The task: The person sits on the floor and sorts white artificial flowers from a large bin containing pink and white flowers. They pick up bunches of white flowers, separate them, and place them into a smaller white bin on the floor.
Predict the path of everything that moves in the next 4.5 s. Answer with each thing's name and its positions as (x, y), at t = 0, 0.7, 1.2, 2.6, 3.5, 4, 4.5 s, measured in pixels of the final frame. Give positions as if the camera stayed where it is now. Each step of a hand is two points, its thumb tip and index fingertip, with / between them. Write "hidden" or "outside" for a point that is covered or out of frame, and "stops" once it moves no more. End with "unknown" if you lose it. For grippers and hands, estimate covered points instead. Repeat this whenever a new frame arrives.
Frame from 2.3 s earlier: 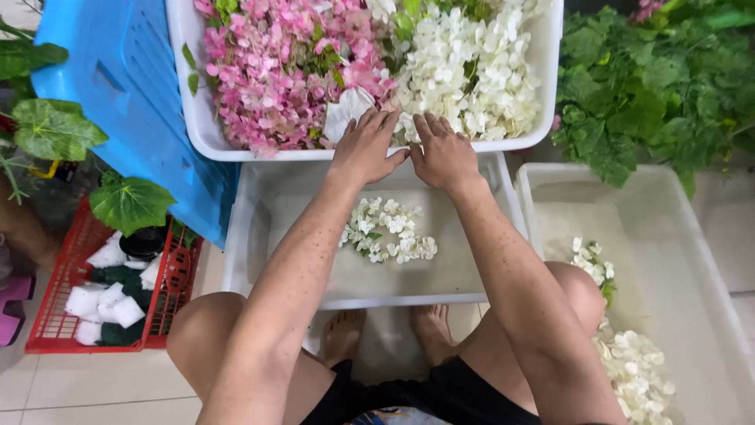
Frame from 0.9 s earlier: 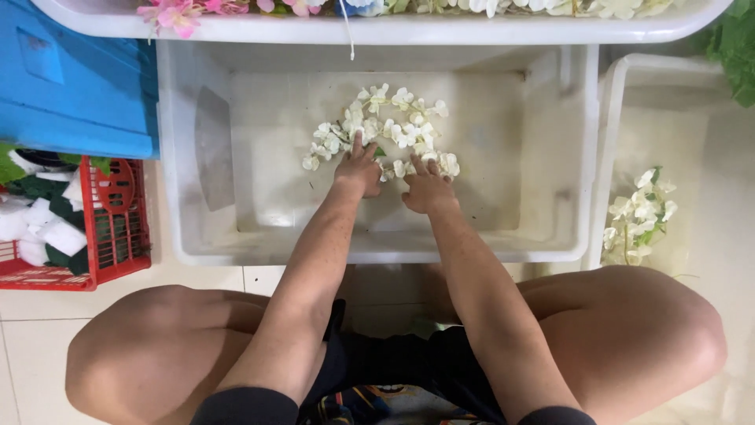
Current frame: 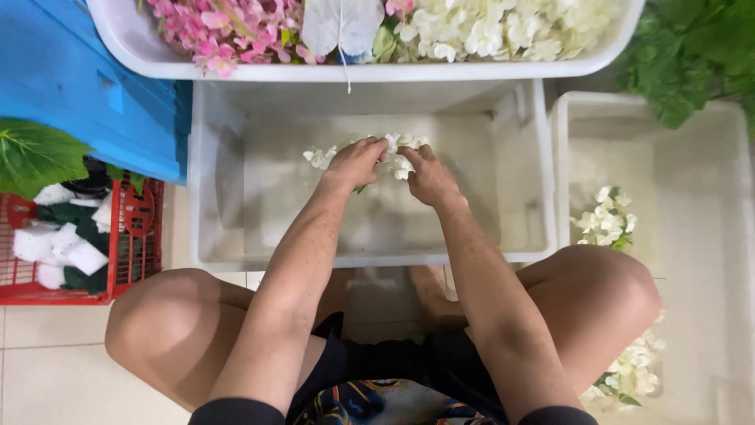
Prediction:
white flower sprig with green leaves: (383, 156) (387, 157) (395, 105) (394, 43) (424, 28) (492, 26) (700, 97)
left hand: (368, 167)/(376, 160) (419, 142)/(429, 132) (372, 80)/(404, 59) (414, 51)/outside (372, 47)/outside (463, 26)/outside outside
right hand: (414, 176)/(401, 152) (396, 184)/(400, 146) (422, 133)/(413, 105) (454, 76)/outside (490, 60)/(479, 1) (593, 83)/outside outside

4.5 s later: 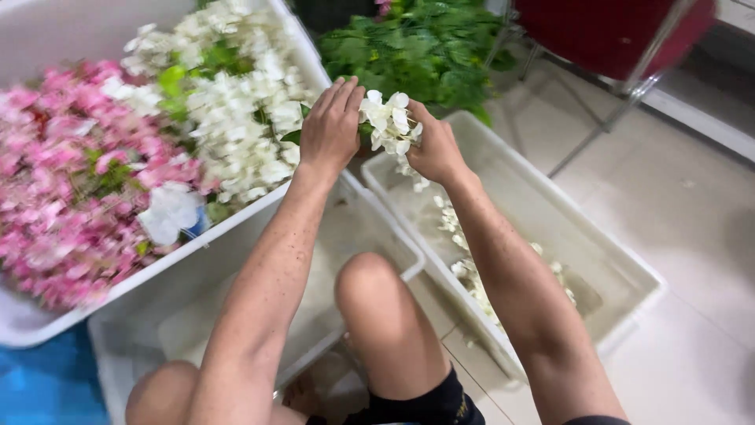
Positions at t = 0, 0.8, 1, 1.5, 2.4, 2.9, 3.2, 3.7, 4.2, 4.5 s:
white flower sprig with green leaves: (387, 123) (594, 161) (600, 180) (583, 209) (569, 217) (565, 215) (565, 217) (561, 220) stops
left hand: (352, 111)/(359, 86) (537, 149)/(554, 130) (540, 164)/(558, 143) (539, 200)/(554, 182) (538, 213)/(548, 197) (534, 212)/(542, 198) (535, 213)/(542, 200) (529, 218)/(538, 204) stops
right hand: (411, 146)/(405, 102) (593, 186)/(600, 150) (606, 210)/(610, 176) (586, 245)/(604, 204) (593, 244)/(590, 233) (587, 243)/(586, 230) (584, 249)/(585, 233) (579, 254)/(582, 238) (576, 252)/(577, 238) (575, 249)/(576, 238)

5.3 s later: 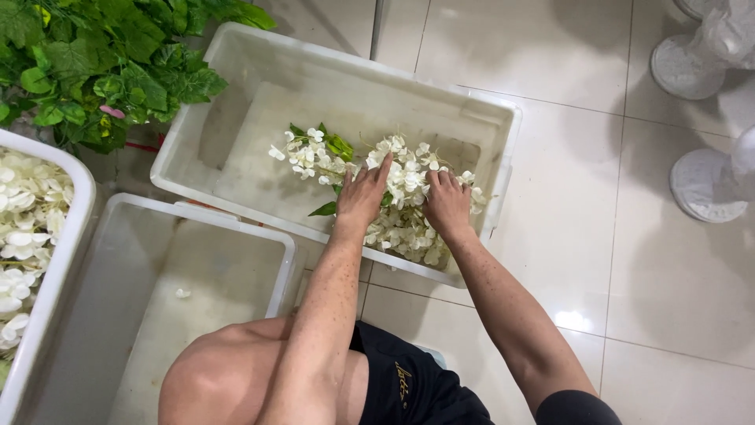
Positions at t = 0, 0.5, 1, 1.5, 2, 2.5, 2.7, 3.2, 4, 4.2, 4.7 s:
white flower sprig with green leaves: (405, 179) (405, 184) (405, 185) (396, 209) (380, 227) (380, 227) (380, 227) (380, 227) hidden hidden hidden
left hand: (369, 202)/(386, 154) (363, 206)/(383, 160) (382, 215)/(383, 165) (401, 230)/(380, 197) (399, 203)/(384, 170) (396, 157)/(380, 107) (358, 152)/(337, 90) (70, 210)/outside outside outside outside
right hand: (429, 199)/(430, 179) (426, 202)/(430, 179) (422, 206)/(433, 169) (409, 233)/(413, 189) (410, 223)/(423, 169) (404, 158)/(414, 101) (374, 141)/(381, 73) (98, 191)/(51, 104) outside outside outside

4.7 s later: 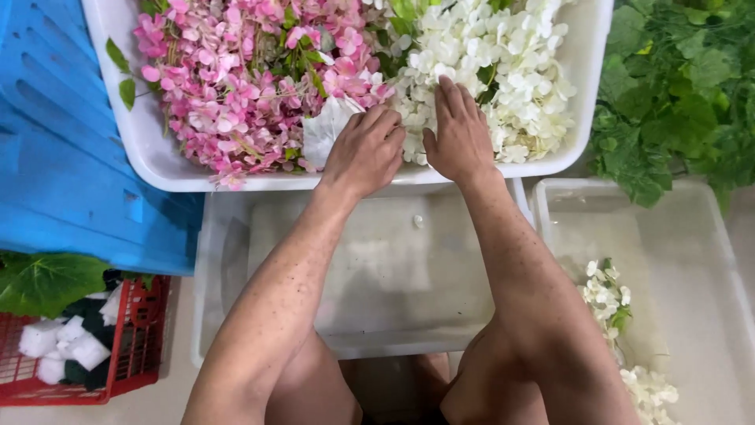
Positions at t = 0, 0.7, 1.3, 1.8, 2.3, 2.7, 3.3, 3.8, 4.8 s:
white artificial leaf: (328, 132) (328, 132) (328, 132) (328, 132) (320, 151) (391, 262) stops
small white flower sprig: (415, 124) (405, 139) (397, 132) (393, 125) (409, 114) (401, 114) (392, 99) (392, 106) (408, 135)
small white blossom: hidden hidden hidden hidden hidden hidden hidden (436, 201) (420, 259)
left hand: (397, 146)/(398, 135) (393, 139)/(407, 124) (399, 150)/(401, 148) (383, 126)/(378, 102) (392, 148)/(363, 126) (408, 130)/(399, 133) (352, 95)/(361, 117) (348, 89)/(365, 102) (374, 150)/(383, 126)
right hand: (428, 131)/(439, 86) (421, 137)/(402, 135) (402, 144)/(392, 111) (427, 152)/(423, 131) (459, 114)/(455, 94) (422, 133)/(407, 118) (443, 148)/(443, 123) (407, 164)/(419, 158) (424, 167)/(430, 109)

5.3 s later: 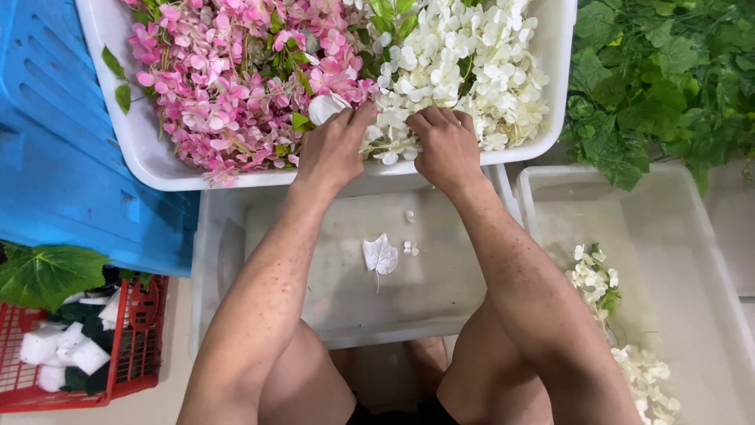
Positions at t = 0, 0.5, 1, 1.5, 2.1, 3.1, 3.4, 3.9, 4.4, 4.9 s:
small white flower sprig: (390, 133) (435, 143) (626, 226) outside outside outside outside outside hidden hidden
left hand: (351, 154)/(369, 109) (395, 143)/(410, 106) (575, 192)/(608, 164) outside outside outside outside outside (625, 240)/(647, 177) (389, 162)/(379, 118)
right hand: (432, 149)/(410, 125) (472, 150)/(467, 134) (647, 246)/(662, 228) outside outside outside outside outside (635, 252)/(693, 214) (398, 166)/(412, 120)

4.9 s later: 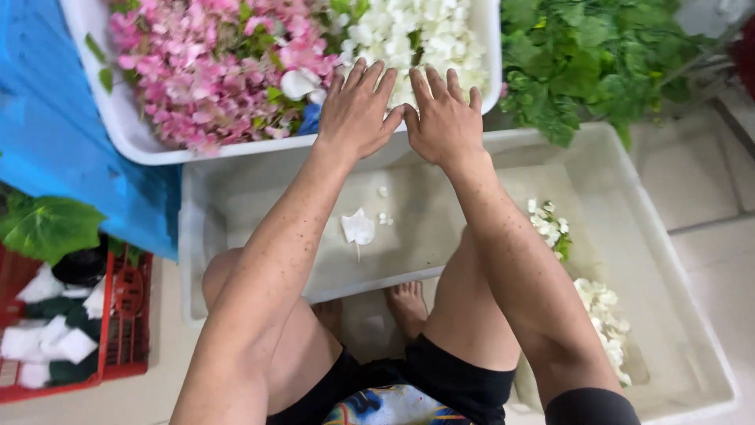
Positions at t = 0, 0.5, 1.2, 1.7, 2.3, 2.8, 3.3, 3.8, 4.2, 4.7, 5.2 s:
white artificial leaf: (357, 227) (357, 227) (350, 222) (343, 220) (342, 177) (336, 145) (320, 117) (303, 87) (296, 88) stops
loose white petal: (382, 191) (382, 191) (382, 191) (367, 213) hidden hidden hidden hidden hidden hidden hidden
small white blossom: (385, 218) (385, 218) (385, 218) (368, 217) hidden hidden hidden hidden hidden hidden hidden
white flower bunch: hidden hidden hidden hidden (371, 72) (371, 72) (371, 72) (371, 72) (371, 72) (372, 62) (340, 43)
left hand: (399, 108)/(388, 70) (343, 157)/(338, 135) (338, 216)/(346, 201) (336, 211)/(340, 209) (328, 180)/(335, 168) (325, 155)/(329, 144) (320, 112)/(328, 96) (321, 105)/(332, 97) (332, 108)/(332, 91) (354, 86)/(361, 66) (343, 57)/(342, 59)
right hand: (408, 111)/(417, 69) (350, 151)/(353, 128) (363, 193)/(357, 172) (359, 203)/(354, 197) (352, 169)/(349, 171) (353, 143)/(350, 146) (338, 104)/(337, 105) (341, 116)/(334, 112) (343, 99)/(339, 99) (368, 86)/(378, 65) (354, 76)/(344, 74)

